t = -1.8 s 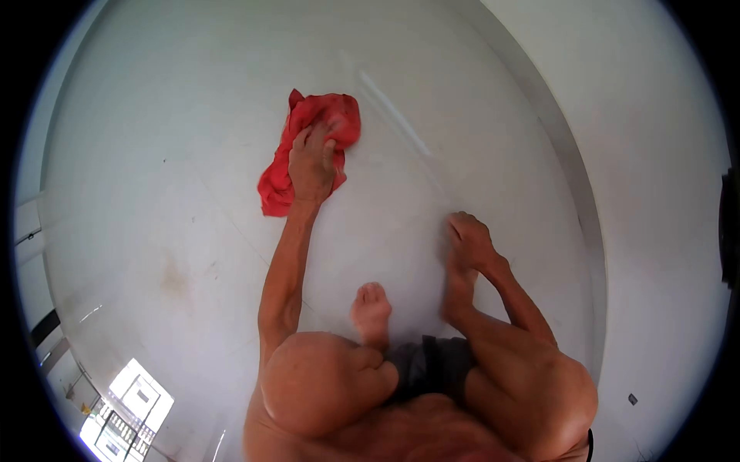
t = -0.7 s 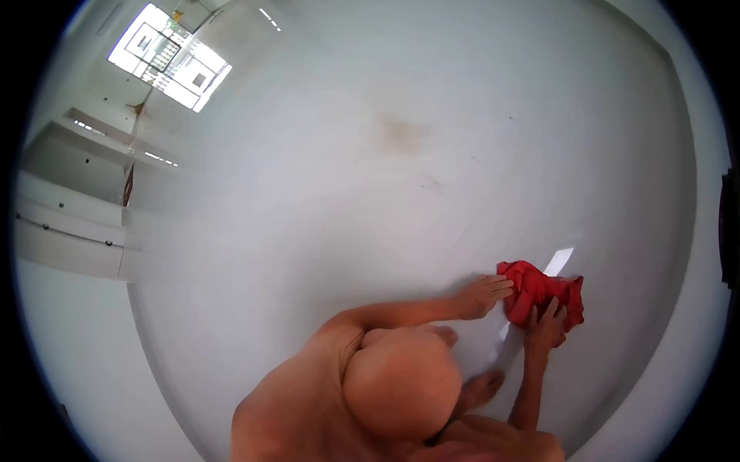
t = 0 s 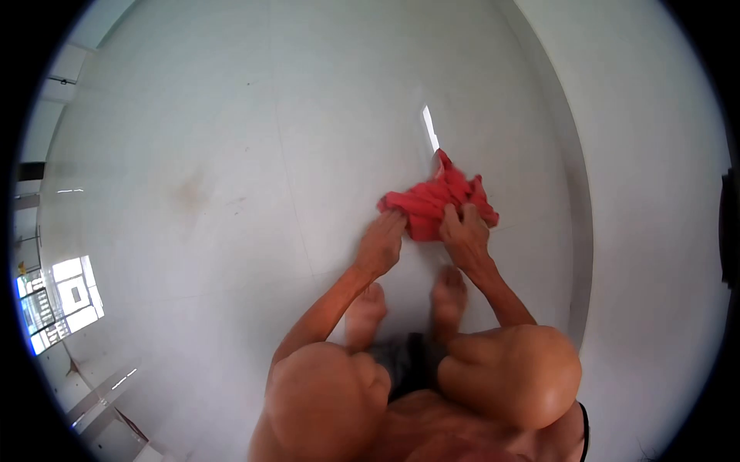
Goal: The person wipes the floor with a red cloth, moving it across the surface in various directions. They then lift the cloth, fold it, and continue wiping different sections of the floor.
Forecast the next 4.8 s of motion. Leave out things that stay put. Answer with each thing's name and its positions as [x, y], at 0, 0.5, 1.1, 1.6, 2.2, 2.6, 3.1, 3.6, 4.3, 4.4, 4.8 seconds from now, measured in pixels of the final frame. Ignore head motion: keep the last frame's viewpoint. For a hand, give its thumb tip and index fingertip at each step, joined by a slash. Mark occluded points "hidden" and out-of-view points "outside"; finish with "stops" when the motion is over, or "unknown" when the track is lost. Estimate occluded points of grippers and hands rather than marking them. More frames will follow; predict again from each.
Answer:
red cloth: [439, 202] [482, 214] [359, 163] [396, 146] [440, 145] [441, 144] [421, 140] [400, 142] [344, 38] [338, 31] [364, 69]
left hand: [396, 236]/[405, 218] [439, 239]/[452, 225] [402, 248]/[413, 234] [332, 282]/[342, 272] [363, 246]/[368, 239] [421, 204]/[422, 202] [423, 194]/[424, 189] [332, 220]/[339, 212] [347, 298]/[354, 289] [336, 284]/[344, 274] [304, 227]/[314, 220]
right hand: [450, 219]/[453, 209] [481, 232]/[497, 213] [359, 182]/[362, 153] [396, 157]/[413, 145] [443, 164]/[458, 149] [443, 170]/[453, 140] [442, 182]/[427, 139] [432, 161]/[404, 130] [347, 59]/[361, 35] [353, 58]/[367, 37] [389, 90]/[401, 65]

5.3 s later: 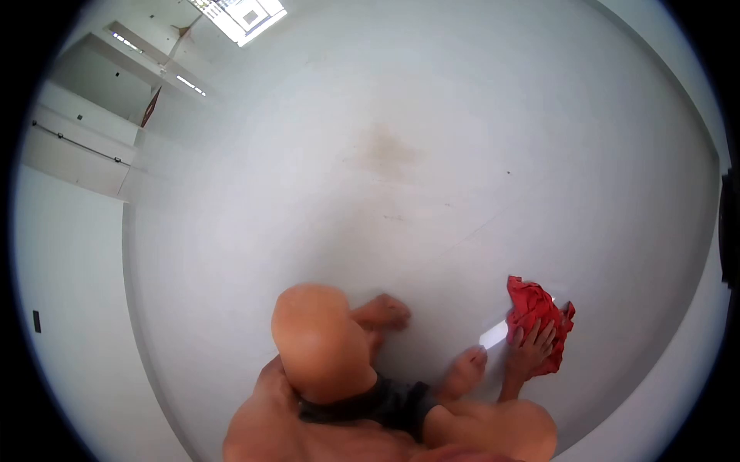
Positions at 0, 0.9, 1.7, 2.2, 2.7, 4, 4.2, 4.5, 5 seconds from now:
red cloth: [539, 322] [622, 235] [591, 332] [606, 250] [536, 309] [523, 210] [560, 178] [593, 202] [534, 285]
left hand: [396, 316]/[400, 317] [434, 231]/[433, 238] [414, 245]/[414, 252] [394, 218]/[392, 228] [449, 177]/[446, 183] [405, 200]/[407, 204] [404, 199]/[406, 202] [399, 206]/[403, 208] [422, 205]/[422, 209]
right hand: [519, 328]/[544, 320] [614, 226]/[623, 229] [590, 329]/[599, 331] [599, 242]/[607, 243] [520, 308]/[536, 301] [508, 215]/[514, 201] [550, 178]/[557, 169] [587, 201]/[596, 196] [523, 288]/[535, 280]

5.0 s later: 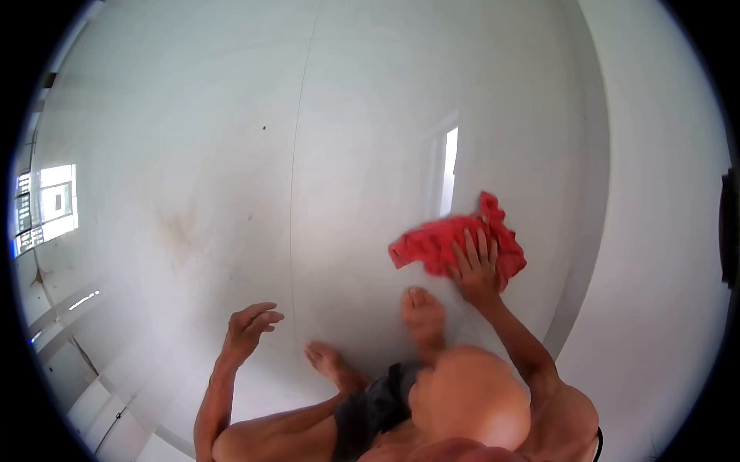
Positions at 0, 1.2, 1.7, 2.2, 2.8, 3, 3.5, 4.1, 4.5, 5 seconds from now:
red cloth: [460, 245] [418, 119] [447, 190] [420, 85] [401, 221] [370, 215] stops
left hand: [266, 313]/[273, 306] [275, 304]/[282, 297] [275, 302]/[283, 293] [282, 299]/[289, 291] [297, 297]/[301, 288] [310, 289]/[311, 271] [398, 220]/[395, 197] [396, 219]/[395, 198] [396, 221]/[395, 199] [384, 222]/[388, 205]
right hand: [450, 260]/[456, 239] [404, 130]/[405, 108] [435, 207]/[439, 182] [407, 97]/[414, 80] [377, 249]/[376, 226] [366, 223]/[365, 210] [432, 105]/[441, 109] [431, 101]/[440, 105] [445, 100]/[452, 106] [393, 221]/[395, 199]

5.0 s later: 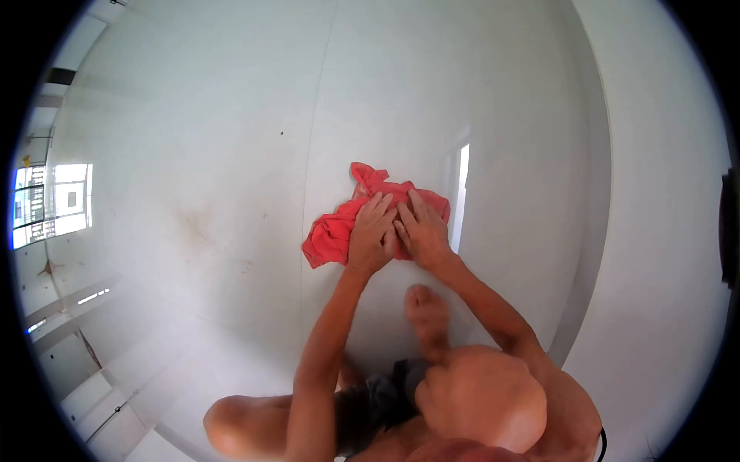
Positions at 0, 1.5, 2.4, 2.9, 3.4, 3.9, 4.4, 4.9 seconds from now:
red cloth: [377, 221] [295, 190] [233, 177] [209, 201] [190, 224] [186, 203] [198, 188] [188, 222]
left hand: [391, 225]/[394, 209] [271, 194]/[271, 186] [98, 207]/[117, 199] unknown
right hand: [399, 224]/[402, 203] [326, 169]/[323, 162] [283, 77]/[287, 85] unknown

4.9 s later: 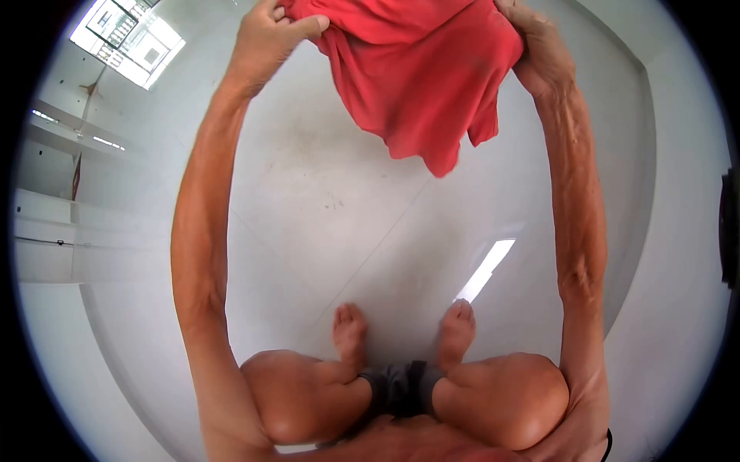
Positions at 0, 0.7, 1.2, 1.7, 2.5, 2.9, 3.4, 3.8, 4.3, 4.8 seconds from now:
red cloth: [416, 72] [522, 90] [505, 242] [526, 218] [519, 223] [520, 221] [551, 216] [501, 239] stops
left hand: [318, 13]/outside [428, 22]/[426, 8] [430, 259]/[438, 260] [501, 176]/[505, 151] [493, 198]/[484, 193] [497, 191]/[492, 189] [515, 179]/[518, 175] [446, 213]/[462, 218] [495, 203]/[497, 195] [474, 235]/[478, 225]
right hand: outside/[490, 1] [623, 86]/[613, 94] [519, 301]/[517, 300] [572, 232]/[571, 234] [546, 241]/[558, 250] [547, 247]/[548, 254] [581, 247]/[582, 247] [525, 294]/[528, 285] [526, 295]/[534, 280] [541, 280]/[541, 285]

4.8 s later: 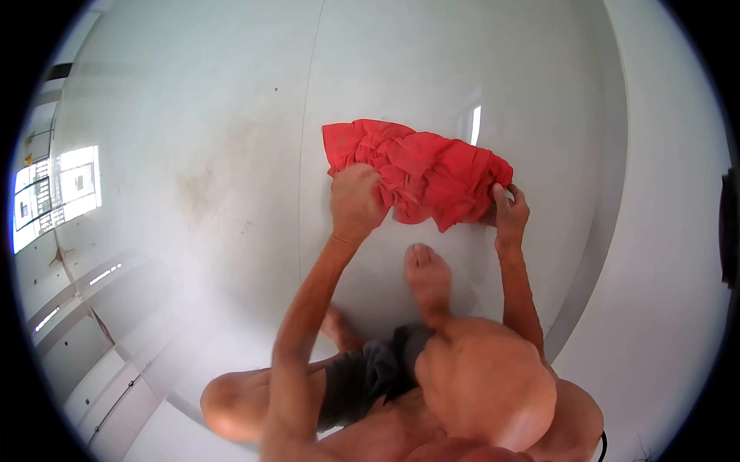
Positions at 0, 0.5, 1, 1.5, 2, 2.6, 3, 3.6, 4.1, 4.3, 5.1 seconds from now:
red cloth: [419, 172] [433, 177] [458, 176] [436, 186] [439, 196] [384, 214] [302, 293] [290, 293] [244, 328] [249, 340] [219, 340]
left hand: [378, 186]/[375, 174] [384, 160]/[373, 145] [421, 173]/[419, 158] [425, 205]/[419, 192] [459, 230]/[463, 204] [384, 253]/[388, 227] [309, 323]/[306, 300] [309, 291]/[291, 276] [255, 320]/[233, 310] [257, 332]/[235, 324] [220, 366]/[208, 355]
right hand: [497, 186]/[505, 185] [492, 190]/[494, 182] [488, 179]/[494, 172] [444, 213]/[444, 189] [471, 238]/[471, 218] [399, 242]/[398, 216] [341, 290]/[326, 272] [392, 221]/[396, 217] [356, 357]/[349, 347] [369, 382]/[364, 371] [231, 366]/[207, 353]

